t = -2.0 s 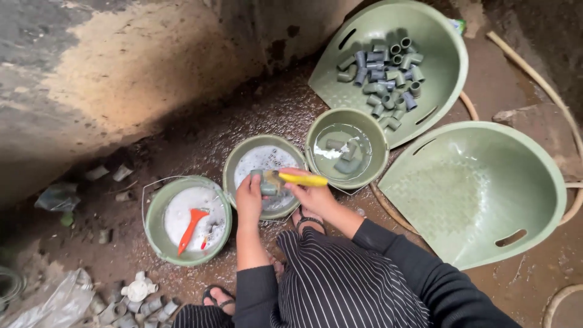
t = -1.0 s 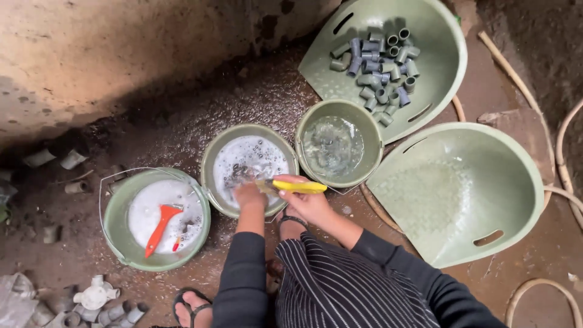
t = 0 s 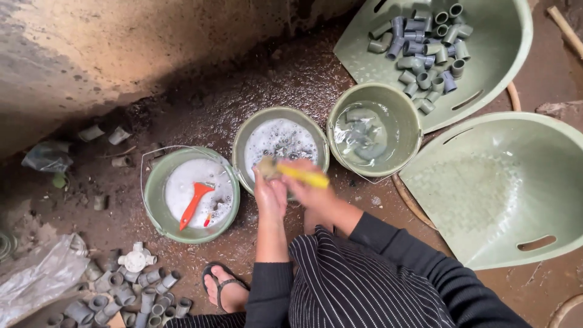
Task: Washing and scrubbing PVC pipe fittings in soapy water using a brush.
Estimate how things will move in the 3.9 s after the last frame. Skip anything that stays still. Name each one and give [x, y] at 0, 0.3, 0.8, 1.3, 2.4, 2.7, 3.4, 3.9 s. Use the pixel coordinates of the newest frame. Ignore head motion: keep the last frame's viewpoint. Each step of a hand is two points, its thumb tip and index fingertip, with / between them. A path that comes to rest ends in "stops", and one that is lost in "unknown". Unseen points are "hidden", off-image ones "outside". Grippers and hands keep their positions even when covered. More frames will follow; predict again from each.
yellow-handled paintbrush: [295, 174] [299, 174] [345, 143] [340, 153] [298, 192] [316, 159] [319, 159] [320, 170]
gray-green PVC elbow: [266, 169] [275, 162] [282, 156] hidden hidden hidden hidden hidden
gray-green PVC elbow: hidden hidden hidden hidden [278, 152] [282, 158] [273, 169] [287, 163]
left hand: [254, 168]/[268, 153] [261, 155]/[276, 147] [274, 159]/[270, 158] [299, 177]/[286, 160] [268, 163]/[268, 153] [272, 160]/[282, 151] [260, 165]/[272, 155] [274, 155]/[283, 152]
right hand: [275, 177]/[269, 171] [282, 176]/[280, 163] [334, 137]/[340, 127] [323, 152]/[328, 134] [290, 194]/[286, 180] [300, 157]/[301, 143] [300, 160]/[300, 144] [309, 167]/[307, 157]

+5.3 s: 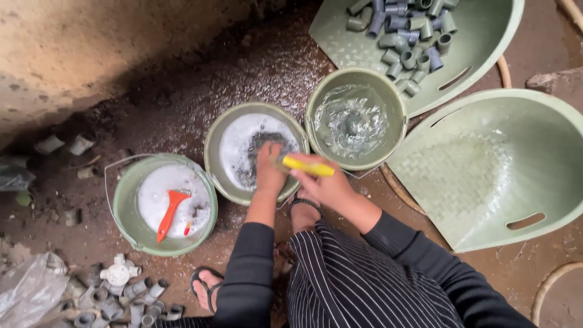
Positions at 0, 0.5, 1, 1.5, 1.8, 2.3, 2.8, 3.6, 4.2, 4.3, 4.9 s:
yellow-handled paintbrush: [303, 165] [299, 169] [289, 185] [296, 157] [290, 163] [313, 153] [347, 140] [333, 136] [292, 171] [284, 181] [308, 162]
blue-gray PVC fitting: hidden [262, 154] [252, 168] [255, 172] [249, 170] [265, 159] hidden hidden hidden hidden hidden
gray-green PVC elbow: hidden hidden hidden hidden hidden hidden hidden [267, 146] [253, 154] [255, 157] [250, 158]
left hand: [291, 157]/[283, 149] [260, 149]/[257, 140] [238, 169]/[245, 156] [240, 164]/[252, 149] [234, 169]/[247, 155] [276, 166]/[264, 153] [321, 156]/[307, 128] [270, 156]/[251, 134] [262, 170]/[242, 148] [264, 176]/[243, 151] [254, 177]/[238, 159]
right hand: [290, 170]/[287, 154] [283, 175]/[281, 156] [270, 190]/[269, 172] [284, 163]/[283, 143] [276, 166]/[278, 146] [303, 156]/[300, 138] [332, 138]/[332, 115] [319, 138]/[323, 121] [275, 178]/[277, 161] [271, 185]/[273, 172] [295, 163]/[291, 149]

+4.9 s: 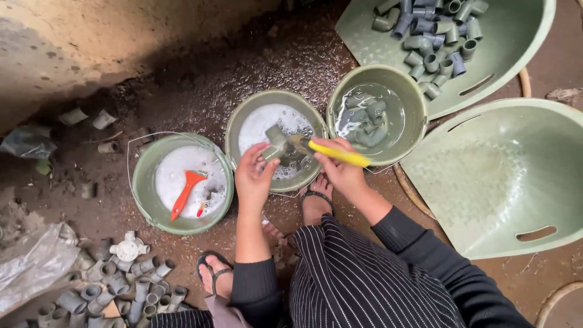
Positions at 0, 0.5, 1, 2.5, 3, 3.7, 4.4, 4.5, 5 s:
yellow-handled paintbrush: [331, 152] [347, 134] [379, 130] [336, 137] [326, 151] [324, 149] [335, 140] [336, 146] [315, 149]
gray-green PVC elbow: [275, 143] [285, 144] [290, 149] hidden hidden hidden hidden hidden hidden
blue-gray PVC fitting: hidden hidden hidden [296, 140] [282, 149] [284, 152] [285, 164] [292, 161] [281, 153]
left hand: [277, 162]/[264, 142] [268, 151]/[279, 144] [266, 145]/[282, 147] [294, 142]/[292, 138] [276, 148]/[281, 134] [266, 142]/[276, 143] [279, 148]/[288, 146] [286, 149]/[294, 147] [292, 157]/[279, 147]
right hand: [318, 152]/[315, 138] [332, 133]/[336, 116] [364, 129]/[364, 114] [329, 139]/[327, 126] [315, 153]/[312, 134] [315, 154]/[309, 141] [328, 141]/[323, 126] [325, 148]/[323, 132] [312, 154]/[310, 141]

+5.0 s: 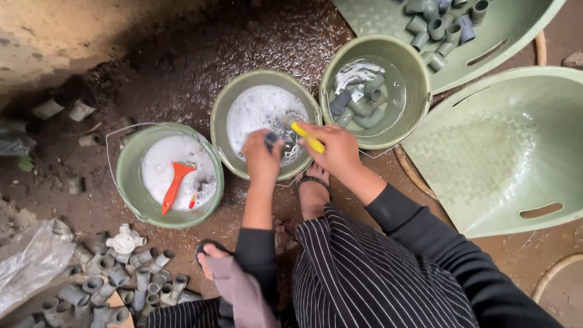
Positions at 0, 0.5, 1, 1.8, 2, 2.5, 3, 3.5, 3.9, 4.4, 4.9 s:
yellow-handled paintbrush: [305, 137] [326, 132] [316, 139] [325, 151] [334, 140] [308, 166] [311, 148] [304, 154] [336, 134] [395, 104] [360, 127]
blue-gray PVC fitting: [271, 141] [270, 136] [273, 140] [386, 107] stops
blue-gray PVC fitting: hidden hidden hidden hidden hidden [282, 143] [266, 150] [282, 142] [290, 142] [359, 118] [359, 118]
left hand: [283, 144]/[269, 133] [262, 138]/[269, 132] [259, 136]/[269, 128] [289, 148]/[274, 136] [295, 158]/[284, 151] [272, 134]/[272, 125] [258, 144]/[257, 140] [265, 143]/[271, 137] [270, 136]/[284, 137] [316, 119]/[318, 121] [269, 152]/[264, 144]
right hand: [302, 142]/[300, 128] [321, 128]/[320, 123] [308, 147]/[304, 138] [318, 155]/[315, 146] [326, 143]/[324, 131] [296, 171]/[296, 162] [302, 150]/[301, 143] [302, 159]/[293, 150] [325, 139]/[325, 131] [385, 104]/[385, 98] [349, 130]/[350, 120]

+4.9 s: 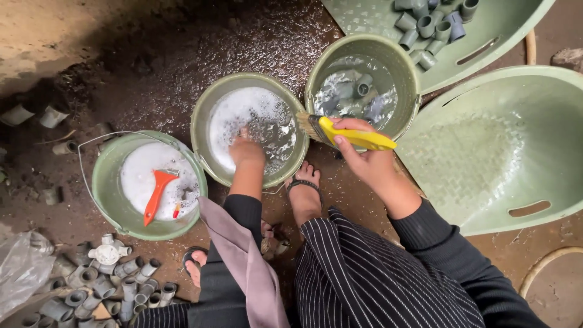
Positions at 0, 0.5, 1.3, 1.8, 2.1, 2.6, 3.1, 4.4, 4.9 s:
yellow-handled paintbrush: [344, 134] [323, 127] [281, 144] [311, 128] [287, 164] [289, 161] [313, 140] [427, 84] [404, 102]
handful of gray-green PVC elbows: hidden [261, 147] [242, 149] [240, 147] [247, 150] [254, 143] [254, 148] [331, 94] hidden
left hand: [254, 154]/[250, 145] [259, 150]/[260, 129] [219, 144]/[229, 126] [221, 141]/[235, 130] [229, 141]/[246, 134] [235, 134]/[251, 123] [247, 145]/[241, 124] [320, 118]/[304, 90] [271, 161]/[269, 159]
right hand: [333, 136]/[334, 126] [316, 126]/[322, 121] [272, 148]/[271, 143] [296, 132]/[300, 132] [274, 175]/[271, 173] [282, 166]/[274, 164] [298, 145]/[298, 137] [410, 78]/[424, 75] [388, 93]/[401, 93]

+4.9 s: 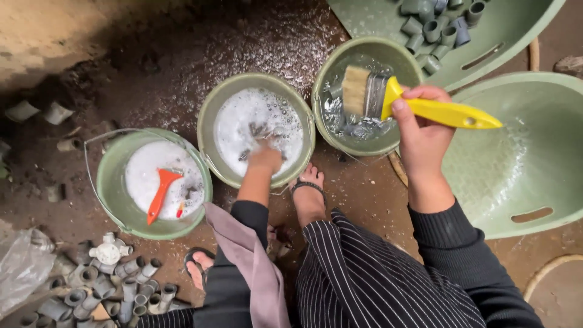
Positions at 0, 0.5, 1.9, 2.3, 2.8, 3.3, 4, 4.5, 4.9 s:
yellow-handled paintbrush: [414, 105] [358, 120] [303, 148] [310, 141] [321, 142] [305, 135] [322, 139] [327, 137] [335, 115]
gray-green PVC elbow: hidden hidden [258, 144] [263, 153] [264, 146] [254, 147] [243, 140] [235, 139] [245, 143]
left hand: [276, 163]/[273, 161] [283, 147]/[276, 123] [245, 123]/[241, 126] [246, 141]/[263, 135] [271, 167]/[262, 149] [260, 150]/[246, 130] [235, 141]/[247, 128] [234, 140]/[245, 126] [239, 142]/[259, 129]
right hand: [399, 96]/[412, 96] [342, 118]/[351, 112] [287, 148]/[289, 141] [295, 142]/[295, 141] [309, 145]/[308, 138] [292, 140]/[293, 127] [308, 140]/[307, 134] [314, 138]/[315, 126] [324, 117]/[330, 108]

